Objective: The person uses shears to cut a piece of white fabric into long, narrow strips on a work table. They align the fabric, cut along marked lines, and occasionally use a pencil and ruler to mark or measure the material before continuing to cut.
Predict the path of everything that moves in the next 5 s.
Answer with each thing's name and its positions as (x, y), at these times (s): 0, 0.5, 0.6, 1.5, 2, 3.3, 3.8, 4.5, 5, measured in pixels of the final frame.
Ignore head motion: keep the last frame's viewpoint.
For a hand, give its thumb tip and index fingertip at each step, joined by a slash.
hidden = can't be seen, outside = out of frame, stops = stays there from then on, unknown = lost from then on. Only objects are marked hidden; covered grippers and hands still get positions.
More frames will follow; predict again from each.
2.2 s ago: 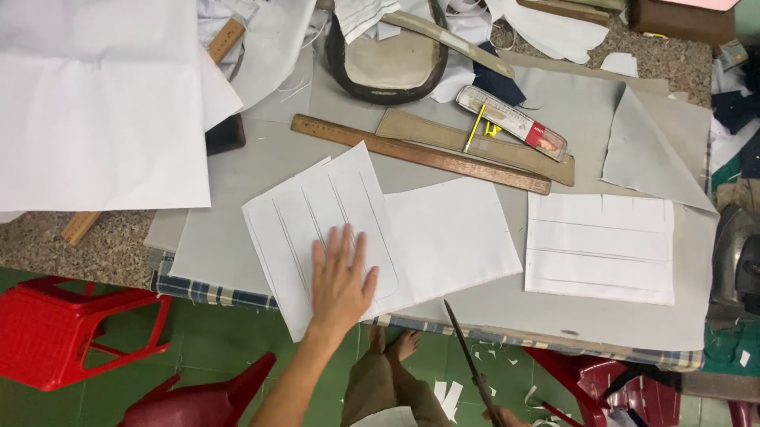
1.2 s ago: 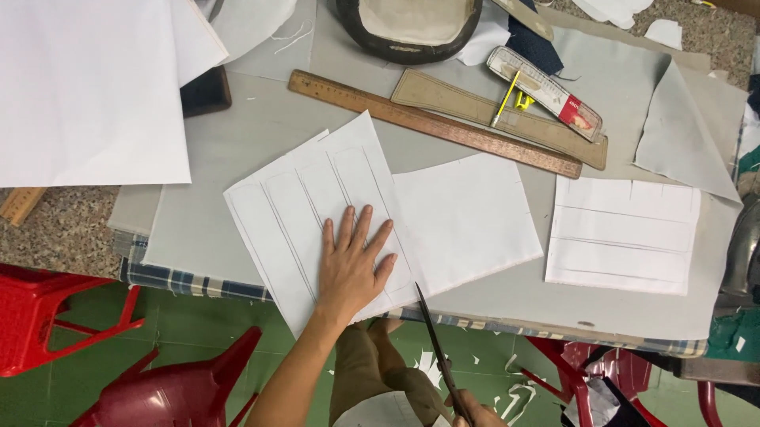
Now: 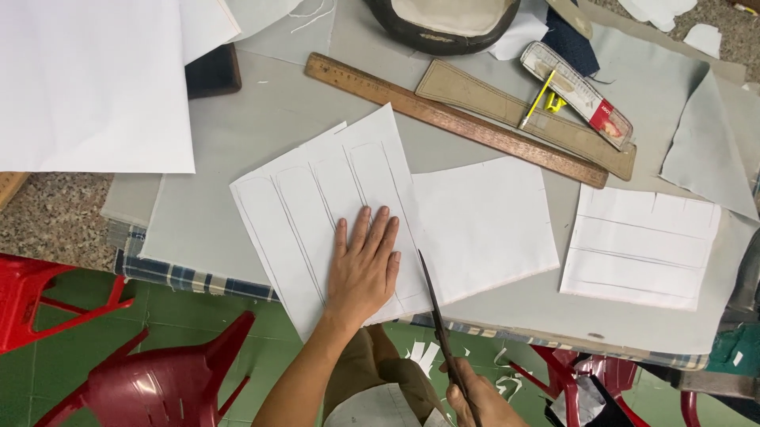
large dark shears: (441, 332) (442, 327) (442, 326) (435, 298) (436, 299) (423, 260) (412, 224) (403, 193) (536, 208)
white fabric marked with strips: (327, 216) (328, 215) (328, 217) (338, 231) (337, 231) (333, 229) (334, 230) (333, 231) (292, 175)
left hand: (399, 253)/(396, 217) (399, 251)/(397, 217) (399, 252)/(396, 218) (385, 192)/(381, 155) (383, 192)/(380, 155) (376, 184)/(372, 149) (375, 187)/(363, 145) (375, 189)/(361, 143) (327, 121)/(310, 74)
right hand: (446, 380)/(435, 376) (445, 376)/(441, 378) (444, 376)/(441, 379) (441, 340)/(431, 329) (439, 342)/(434, 340) (418, 300)/(427, 320) (411, 267)/(422, 286) (407, 232)/(415, 252) (506, 257)/(518, 247)

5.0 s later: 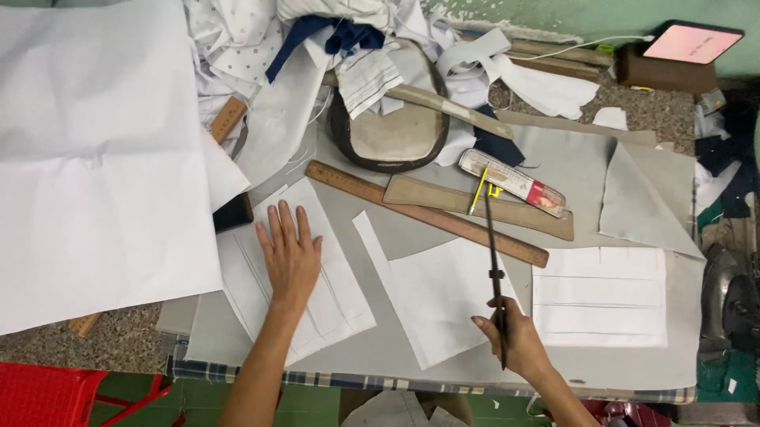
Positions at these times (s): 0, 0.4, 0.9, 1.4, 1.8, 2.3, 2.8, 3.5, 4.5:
large dark shears: (496, 275) (507, 267) (520, 323) (485, 313) (507, 298) (508, 290) (454, 292) hidden (519, 357)
white fabric marked with strips: (297, 275) (291, 273) (291, 273) (291, 273) (291, 273) (291, 273) (358, 301) (407, 321) (402, 319)
plain white fabric piece: (449, 301) (456, 307) (451, 365) (440, 348) (417, 381) hidden hidden hidden hidden
left hand: (318, 233)/(301, 207) (463, 316)/(405, 302) (431, 367)/(399, 339) (434, 381)/(428, 374) (418, 405)/(414, 397) (333, 414)/(319, 411) (426, 319)/(377, 302) (455, 330)/(420, 311) (446, 324)/(415, 301)
right hand: (478, 320)/(489, 309) (507, 310)/(522, 294) (543, 360)/(554, 357) (505, 342)/(521, 336) (525, 343)/(532, 334) (526, 336)/(528, 321) (465, 338)/(463, 327) unknown

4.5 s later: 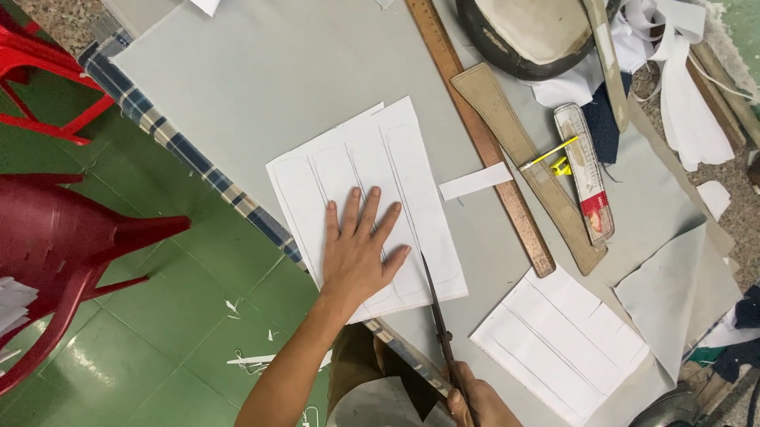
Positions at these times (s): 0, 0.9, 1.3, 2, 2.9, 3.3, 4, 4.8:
large dark shears: (444, 337) (448, 341) (439, 307) (442, 307) (429, 269) (431, 269) (419, 236) (455, 184)
white fabric marked with strips: (368, 211) (367, 208) (368, 209) (366, 209) (366, 205) (366, 205) (362, 201) (328, 168)
left hand: (409, 248)/(397, 203) (408, 248)/(397, 203) (399, 240)/(387, 198) (401, 241)/(387, 197) (379, 179)/(379, 142) (379, 176)/(374, 136) (374, 174)/(366, 132) (354, 123)/(330, 73)
right hand: (448, 386)/(438, 376) (447, 386)/(446, 389) (442, 355)/(439, 359) (443, 347)/(439, 355) (430, 309)/(425, 316) (432, 307)/(428, 320) (417, 276)/(419, 285) (432, 236)/(439, 234)

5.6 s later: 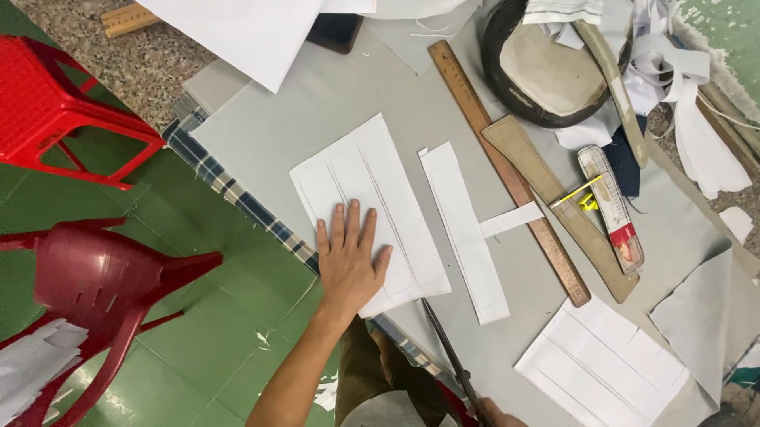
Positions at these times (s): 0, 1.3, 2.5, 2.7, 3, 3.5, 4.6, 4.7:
large dark shears: (462, 376) (436, 330) (420, 295) (416, 282) (411, 274) (411, 268) (403, 243) (402, 242)
left hand: (392, 247)/(372, 209) (385, 245)/(370, 209) (381, 244)/(363, 208) (380, 244)/(362, 208) (358, 196)/(349, 162) (356, 189)/(352, 155) (355, 189)/(345, 153) (355, 189)/(345, 153)
right hand: (456, 415)/(459, 404) (432, 374)/(437, 374) (416, 333)/(423, 349) (416, 325)/(415, 333) (408, 309)/(415, 311) (406, 302)/(413, 293) (398, 277)/(406, 288) (397, 277)/(406, 290)

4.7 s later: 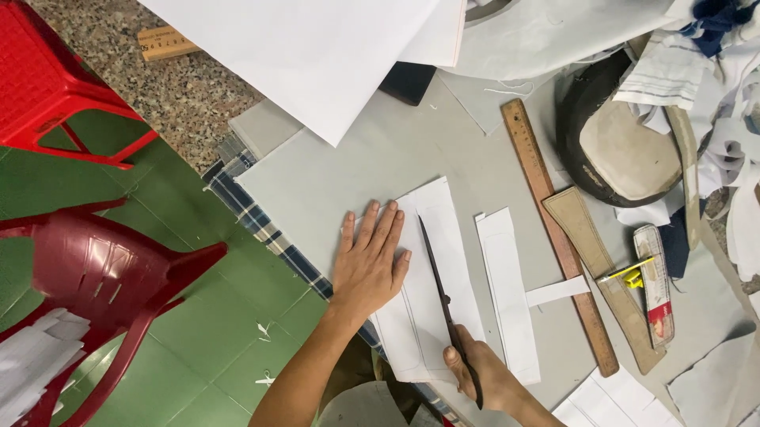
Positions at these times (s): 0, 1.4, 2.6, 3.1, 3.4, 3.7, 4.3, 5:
large dark shears: (445, 301) (569, 420) (619, 413) outside outside outside (567, 243) outside
white fabric marked with strips: (413, 280) (415, 241) (438, 227) stops
dark brown wooden ruler: (558, 237) (558, 237) (563, 251) (563, 227) (612, 294) (610, 281) (585, 286) (585, 286)
light wooden ruler: (166, 43) (166, 43) (166, 43) (166, 43) (166, 43) (166, 43) outside (588, 319)
tan collar template: (603, 278) (603, 278) (603, 278) (615, 273) (629, 291) stops
left hand: (409, 253)/(401, 211) (528, 270)/(531, 246) (538, 241)/(541, 239) (561, 230)/(563, 226) (594, 281)/(613, 280) (599, 320)/(620, 270) outside (584, 340)/(622, 309)
right hand: (443, 346)/(444, 348) outside (579, 420)/outside outside outside outside (534, 272)/(546, 268) outside

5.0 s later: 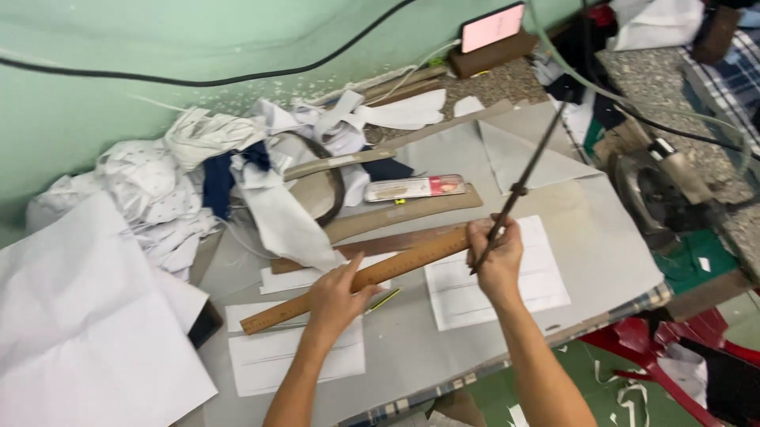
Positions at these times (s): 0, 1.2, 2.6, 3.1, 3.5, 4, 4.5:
large dark shears: (518, 191) (583, 261) (467, 226) stops
light wooden ruler: (370, 275) (446, 274) (333, 252) stops
yellow pencil: (384, 300) (384, 300) (384, 300) (433, 277) (551, 249) (519, 282) (527, 278)
left hand: (382, 284)/(365, 254) (421, 288)/(425, 270) (329, 304)/(317, 288) (423, 332)/(411, 311) (485, 340)/(477, 310) stops
right hand: (471, 226)/(491, 217) (544, 283)/(589, 288) (476, 269)/(470, 247) (436, 285)/(439, 274) (542, 252)/(531, 249) (505, 280)/(503, 276) (514, 277)/(510, 277)

